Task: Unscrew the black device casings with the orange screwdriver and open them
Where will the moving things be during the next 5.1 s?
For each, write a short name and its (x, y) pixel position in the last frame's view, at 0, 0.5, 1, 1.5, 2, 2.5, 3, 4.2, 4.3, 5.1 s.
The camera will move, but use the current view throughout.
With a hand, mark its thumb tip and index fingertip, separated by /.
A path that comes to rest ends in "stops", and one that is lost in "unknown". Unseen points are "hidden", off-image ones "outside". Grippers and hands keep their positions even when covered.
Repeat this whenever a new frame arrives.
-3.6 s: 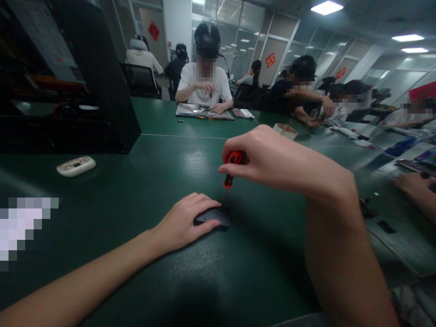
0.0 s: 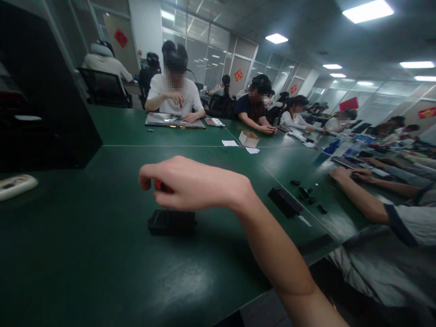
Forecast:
orange and black screwdriver: (159, 189) (165, 196) (192, 203) (220, 201) (219, 200) (220, 199) (219, 199) (203, 197) (199, 200) (192, 197)
black casing base with green circuit board: (172, 227) (172, 227) (172, 227) (172, 225) (172, 225) (172, 225) (174, 226) (170, 222) (170, 221) (165, 220)
flat black casing lid: (172, 218) (172, 218) (172, 218) (172, 218) (172, 217) (171, 217) (170, 217) (163, 213) (163, 212) (130, 184)
right hand: (159, 193)/(148, 196) (166, 200)/(145, 208) (184, 191)/(201, 194) (222, 184)/(235, 195) (222, 184)/(234, 195) (220, 184)/(234, 196) (215, 184)/(227, 195) (199, 198)/(206, 191) (197, 202)/(203, 192) (192, 202)/(192, 199)

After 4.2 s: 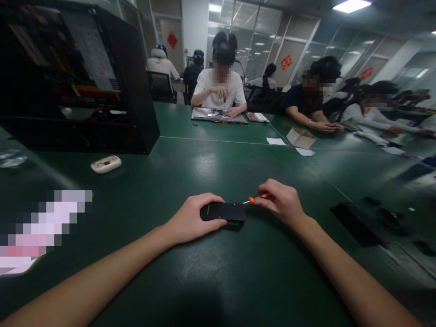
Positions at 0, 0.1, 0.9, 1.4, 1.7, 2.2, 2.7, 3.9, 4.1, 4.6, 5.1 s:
orange and black screwdriver: (253, 200) (250, 202) (240, 197) (227, 204) (230, 207) stops
black casing base with green circuit board: (224, 221) (224, 220) (218, 218) (218, 218) (219, 225) (318, 182) (320, 189) stops
flat black casing lid: (223, 212) (224, 211) (196, 177) (204, 180) (209, 182) (221, 205) (223, 207) (323, 183) stops
left hand: (225, 221)/(227, 206) (225, 221)/(227, 206) (197, 174)/(207, 181) (209, 185)/(211, 183) (213, 190)/(212, 185) (227, 217)/(223, 203) (227, 216)/(226, 202) (222, 206)/(225, 206) (221, 207)/(224, 208) stops
right hand: (253, 201)/(258, 195) (250, 205)/(255, 195) (241, 203)/(240, 199) (233, 215)/(226, 205) (222, 238)/(215, 207) (317, 182)/(323, 173) (241, 212)/(235, 186) (326, 184)/(324, 180) (326, 185)/(323, 181) (332, 188)/(337, 186) (332, 189)/(334, 188)

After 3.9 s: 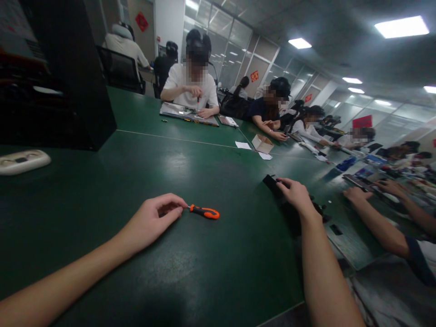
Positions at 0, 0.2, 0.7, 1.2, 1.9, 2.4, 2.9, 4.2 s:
left hand: (185, 209)/(188, 209) (185, 210)/(188, 211) (183, 210)/(188, 211) (184, 211)/(189, 213) (184, 214)/(190, 216) (184, 217)/(190, 219) stops
right hand: (278, 183)/(277, 180) (278, 184)/(276, 180) (282, 186)/(286, 185) (282, 187)/(284, 186) (283, 186)/(281, 187) (282, 184)/(284, 188) (282, 184)/(281, 188) (270, 166)/(271, 175)

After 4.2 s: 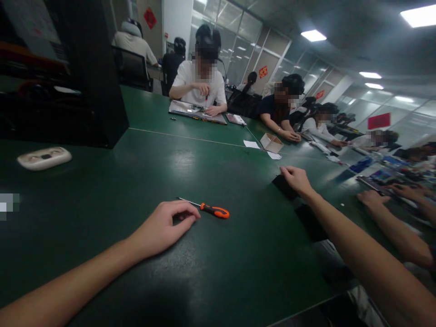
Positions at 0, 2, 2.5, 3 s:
closed black device casing: (311, 223) (199, 218) stops
left hand: (196, 216)/(201, 220) (194, 214)/(203, 211) (205, 238)/(205, 214) (200, 239)/(209, 219)

